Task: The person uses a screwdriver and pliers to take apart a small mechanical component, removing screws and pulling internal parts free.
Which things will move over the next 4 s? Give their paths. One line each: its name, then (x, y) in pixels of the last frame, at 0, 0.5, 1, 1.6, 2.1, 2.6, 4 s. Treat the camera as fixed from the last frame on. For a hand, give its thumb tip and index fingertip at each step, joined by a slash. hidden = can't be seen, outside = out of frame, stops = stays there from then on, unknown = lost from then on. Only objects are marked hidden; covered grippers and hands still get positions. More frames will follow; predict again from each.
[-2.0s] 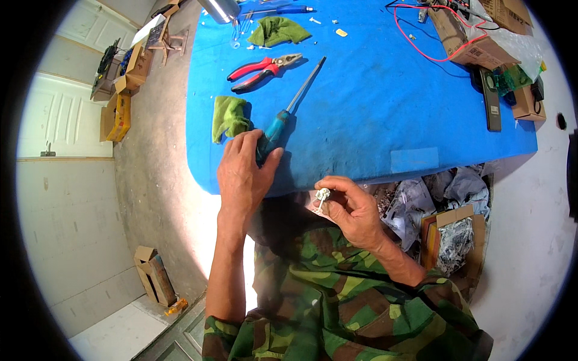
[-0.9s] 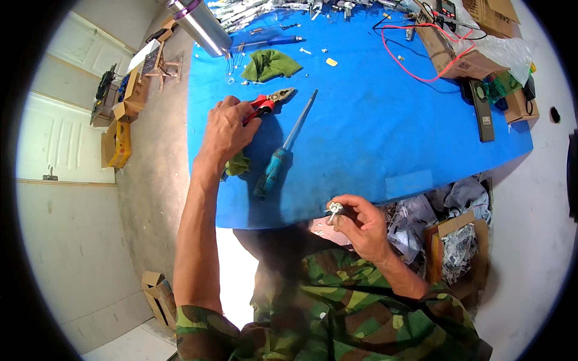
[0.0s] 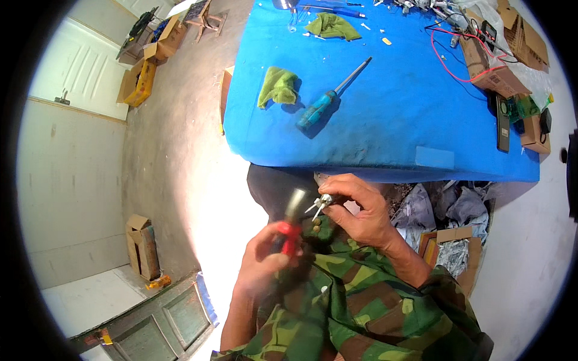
red and black handled pliers: (290, 231) (268, 233) (284, 235) (286, 236) (299, 249) (300, 229) (308, 240)
small metal cylinder component: (328, 199) (326, 209) (324, 211) (326, 216) (326, 213) (338, 195) (340, 212)
white pronged plastic insert: (319, 206) (315, 215) (313, 220) (319, 223) (318, 221) (330, 199) (332, 216)
left hand: (285, 258)/(286, 223) (286, 252)/(282, 238) (287, 250)/(277, 221) (281, 250)/(278, 226) (303, 268)/(305, 254) (304, 250)/(297, 221) (310, 257)/(310, 240)
right hand: (328, 209)/(325, 189) (327, 218)/(322, 200) (327, 222)/(316, 205) (327, 225)/(315, 212) (324, 220)/(314, 207) (334, 210)/(331, 188) (336, 224)/(335, 207)

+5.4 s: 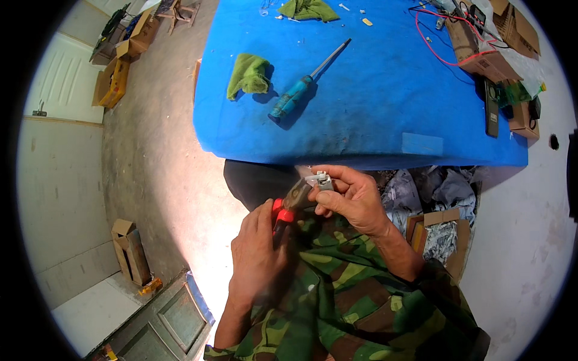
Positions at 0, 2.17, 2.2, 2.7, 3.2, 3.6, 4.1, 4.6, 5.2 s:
red and black handled pliers: (284, 210) (280, 243) (280, 243) (275, 234) (280, 237) (281, 231) (281, 232) (281, 236) (280, 238)
small metal cylinder component: (324, 182) (307, 206) (307, 206) (310, 201) (311, 202) stops
white pronged plastic insert: (313, 179) hidden hidden (298, 196) (300, 194) (300, 195) (297, 196) (298, 197) (297, 204)
left hand: (283, 231)/(270, 200) (286, 261)/(290, 259) (286, 261)/(288, 258) (284, 254)/(275, 232) (289, 256)/(277, 232) (285, 251)/(276, 225) (285, 252)/(275, 224) (290, 255)/(279, 230) (289, 260)/(280, 238)
right hand: (319, 196)/(312, 171) (311, 209)/(302, 189) (311, 210)/(302, 190) (304, 216)/(298, 189) (304, 215)/(305, 191) (302, 217)/(305, 195) (300, 217)/(303, 197) (299, 223)/(300, 200) (312, 210)/(301, 194)

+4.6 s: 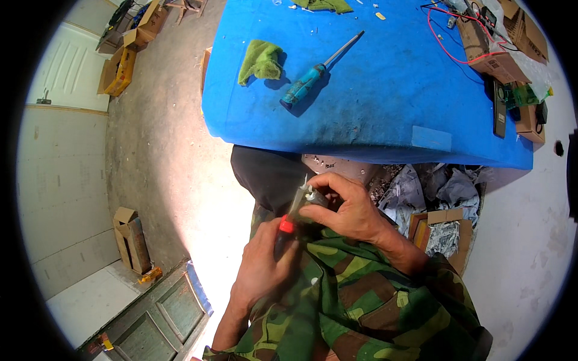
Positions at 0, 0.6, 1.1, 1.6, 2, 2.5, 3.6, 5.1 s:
small metal cylinder component: (317, 199) (317, 194) (328, 185) (321, 189) (322, 196) (312, 208) (321, 198) (329, 191)
white pronged plastic insert: (306, 186) (304, 192) (302, 191) (299, 191) (300, 195) (301, 200) (295, 186) (308, 186)
left hand: (295, 244)/(285, 219) (295, 250)/(286, 227) (288, 247)/(281, 219) (284, 242)/(277, 217) (275, 242)/(268, 217) (285, 242)/(282, 222) (288, 234)/(285, 217) (300, 239)/(294, 220)
right hand: (306, 212)/(308, 189) (319, 199)/(309, 182) (325, 195)/(313, 185) (321, 199)/(312, 188) (316, 206)/(315, 199) (315, 208)/(312, 222) (316, 209)/(313, 192) (311, 197)/(311, 183)

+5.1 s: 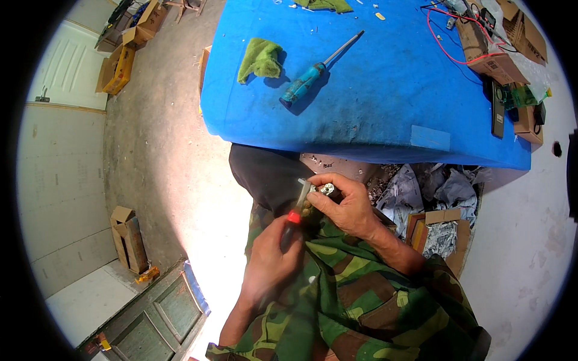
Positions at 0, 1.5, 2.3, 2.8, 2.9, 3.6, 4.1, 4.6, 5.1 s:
red and black handled pliers: (294, 217) (273, 202) stops
small metal cylinder component: (328, 190) (326, 174) (335, 174) (346, 173) (347, 173) (390, 186) (404, 181) (420, 176) (393, 159)
white pronged plastic insert: (307, 185) (314, 172) (324, 173) (336, 174) (336, 174) (380, 184) hidden hidden hidden
left hand: (299, 238)/(293, 219) (287, 216)/(284, 210) (288, 216)/(283, 210) (287, 215)/(285, 214) (288, 216)/(286, 213) (280, 217)/(273, 206) (279, 214)/(278, 208) (281, 214)/(277, 209) (283, 217)/(278, 211)
right hand: (310, 196)/(310, 182) (311, 182)/(311, 169) (320, 182)/(320, 168) (334, 182)/(331, 170) (335, 181)/(331, 169) (383, 191)/(383, 182) (447, 251)/(446, 255) (430, 171)/(413, 165) (405, 148)/(383, 151)

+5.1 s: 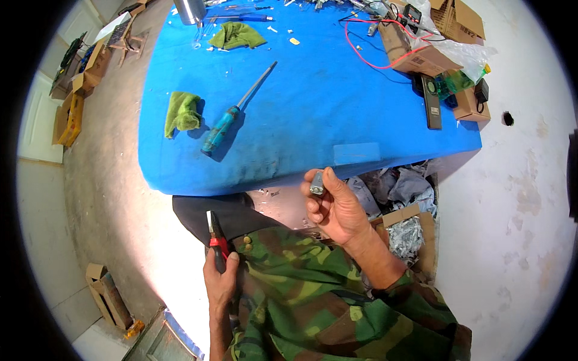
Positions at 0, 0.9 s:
red and black handled pliers: (218, 244) (174, 205)
small metal cylinder component: (318, 184) (301, 151)
left hand: (233, 255)/(228, 250) (188, 217)/(177, 210)
right hand: (328, 171)/(308, 178) (291, 159)/(287, 142)

